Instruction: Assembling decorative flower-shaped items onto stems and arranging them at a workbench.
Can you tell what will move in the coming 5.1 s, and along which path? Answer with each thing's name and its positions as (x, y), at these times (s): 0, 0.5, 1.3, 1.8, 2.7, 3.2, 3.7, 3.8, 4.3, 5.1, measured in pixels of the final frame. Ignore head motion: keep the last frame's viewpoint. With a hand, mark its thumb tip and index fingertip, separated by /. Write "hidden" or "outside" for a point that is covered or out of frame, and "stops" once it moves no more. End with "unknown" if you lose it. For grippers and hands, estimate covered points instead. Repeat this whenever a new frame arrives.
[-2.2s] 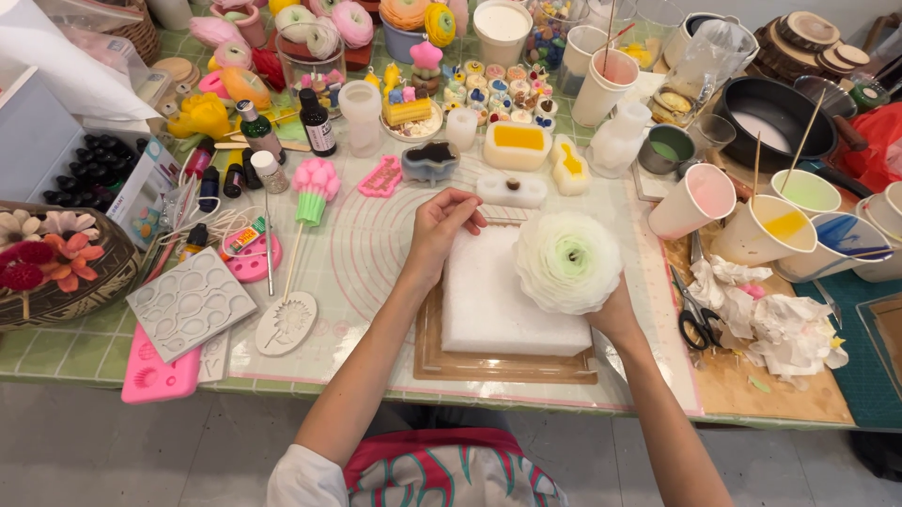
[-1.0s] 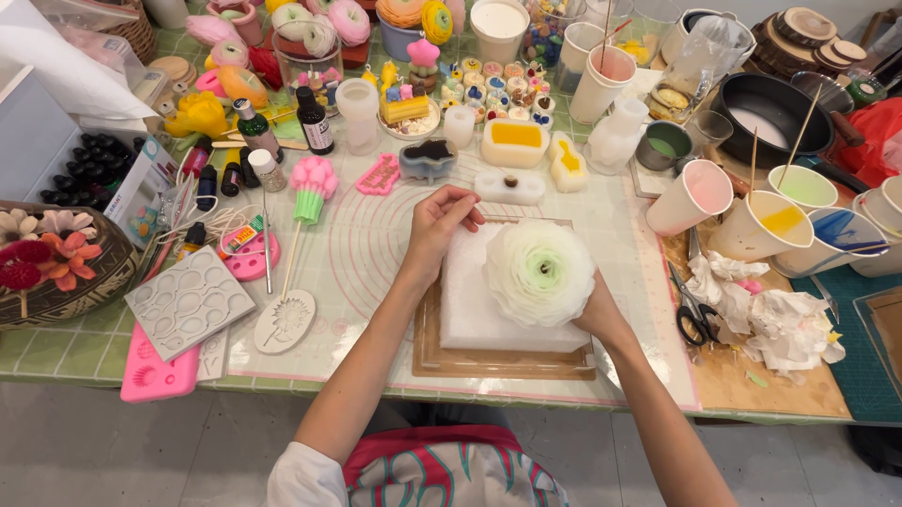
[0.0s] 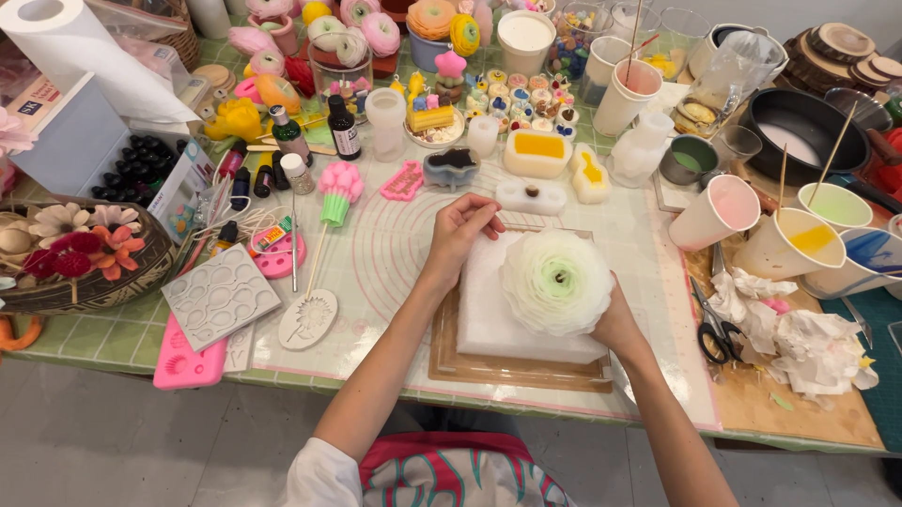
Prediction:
large white and pale green flower: (557, 282) (549, 287) (578, 252) (560, 125) outside outside outside outside outside outside
left hand: (492, 207)/(498, 209) (489, 207)/(496, 210) (416, 87)/(421, 91) outside outside outside outside outside outside outside
right hand: (552, 304)/(561, 263) (551, 303)/(561, 275) (562, 278)/(561, 247) (550, 163)/(538, 166) outside outside outside outside outside outside

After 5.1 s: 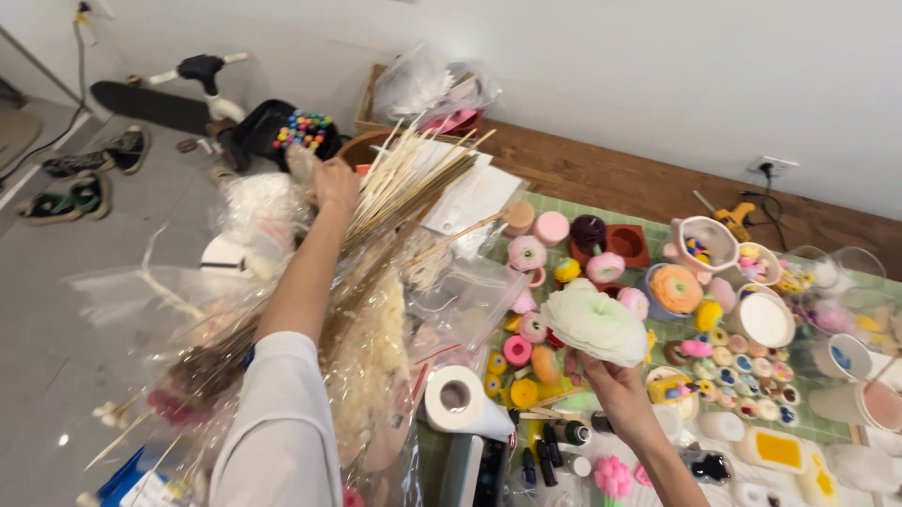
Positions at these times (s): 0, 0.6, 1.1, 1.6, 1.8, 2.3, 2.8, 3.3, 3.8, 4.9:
large white and pale green flower: (595, 324) (603, 333) (599, 338) (593, 336) (591, 332) (595, 330) (593, 332) (596, 336) (582, 338) (588, 337)
clear packet of wooden sticks: (310, 172) (294, 170) (299, 172) (307, 187) (312, 180) (302, 182) (304, 184) (300, 181) (324, 194) (328, 195)
left hand: (348, 180)/(343, 178) (324, 188)/(316, 191) (333, 191)/(324, 187) (307, 196)/(296, 183) (315, 191)/(300, 178) (320, 204)/(317, 197) (327, 205)/(319, 204) (332, 194)/(317, 192) (323, 206)/(316, 186) (310, 177)/(310, 167)
right hand: (586, 350)/(570, 344) (591, 359)/(578, 352) (589, 367)/(577, 359) (584, 364)/(571, 357) (583, 362)/(571, 352) (585, 353)/(569, 347) (583, 356)/(566, 350) (586, 364)/(571, 357) (576, 366)/(562, 361) (576, 356)/(558, 353)

